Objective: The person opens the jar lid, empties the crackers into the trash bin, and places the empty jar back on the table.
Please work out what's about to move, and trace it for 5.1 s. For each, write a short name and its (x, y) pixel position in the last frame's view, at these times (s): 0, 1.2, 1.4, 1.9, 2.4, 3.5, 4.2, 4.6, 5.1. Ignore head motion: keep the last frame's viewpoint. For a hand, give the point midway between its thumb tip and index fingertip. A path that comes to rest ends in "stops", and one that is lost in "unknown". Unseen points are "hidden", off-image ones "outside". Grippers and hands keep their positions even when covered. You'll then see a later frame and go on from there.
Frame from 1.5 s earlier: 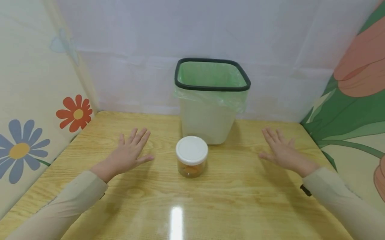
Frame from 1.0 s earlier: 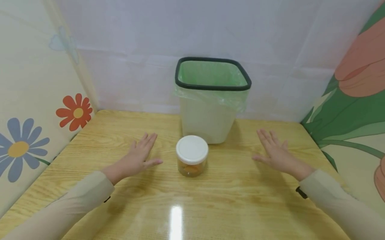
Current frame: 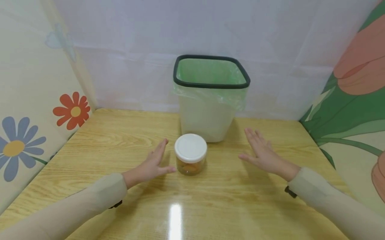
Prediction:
left hand: (165, 153) (173, 154) (174, 153) (179, 153) (180, 152) (182, 151) stops
right hand: (236, 141) (219, 143) (213, 144) (197, 144) (183, 145) (179, 146) (182, 147) (186, 144) (185, 147)

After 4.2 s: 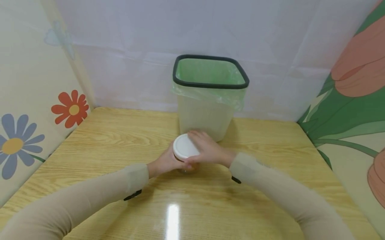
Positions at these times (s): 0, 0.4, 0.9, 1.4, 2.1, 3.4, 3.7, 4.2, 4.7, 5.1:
right hand: (180, 147) (184, 144) (184, 146) (191, 144) (187, 148) (186, 147) (186, 147) (189, 144) (187, 146) (185, 147)

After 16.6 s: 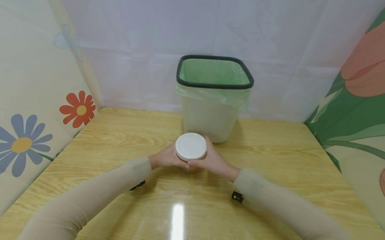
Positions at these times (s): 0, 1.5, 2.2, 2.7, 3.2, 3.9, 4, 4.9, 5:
white round jar lid: (191, 146) (191, 147) (191, 147) (191, 146) (191, 146) (192, 145) (192, 144) (214, 139) (217, 139)
right hand: (187, 148) (187, 148) (191, 145) (186, 148) (186, 149) (190, 145) (191, 144) (213, 141) (215, 141)

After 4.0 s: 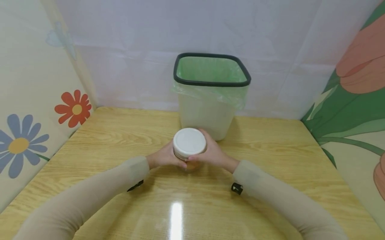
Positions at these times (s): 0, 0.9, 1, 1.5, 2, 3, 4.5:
white round jar lid: (189, 142) (212, 137) (215, 137) (224, 140) (229, 145) (230, 150) (228, 158)
right hand: (188, 143) (211, 140) (212, 139) (222, 142) (227, 146) (229, 151) (226, 158)

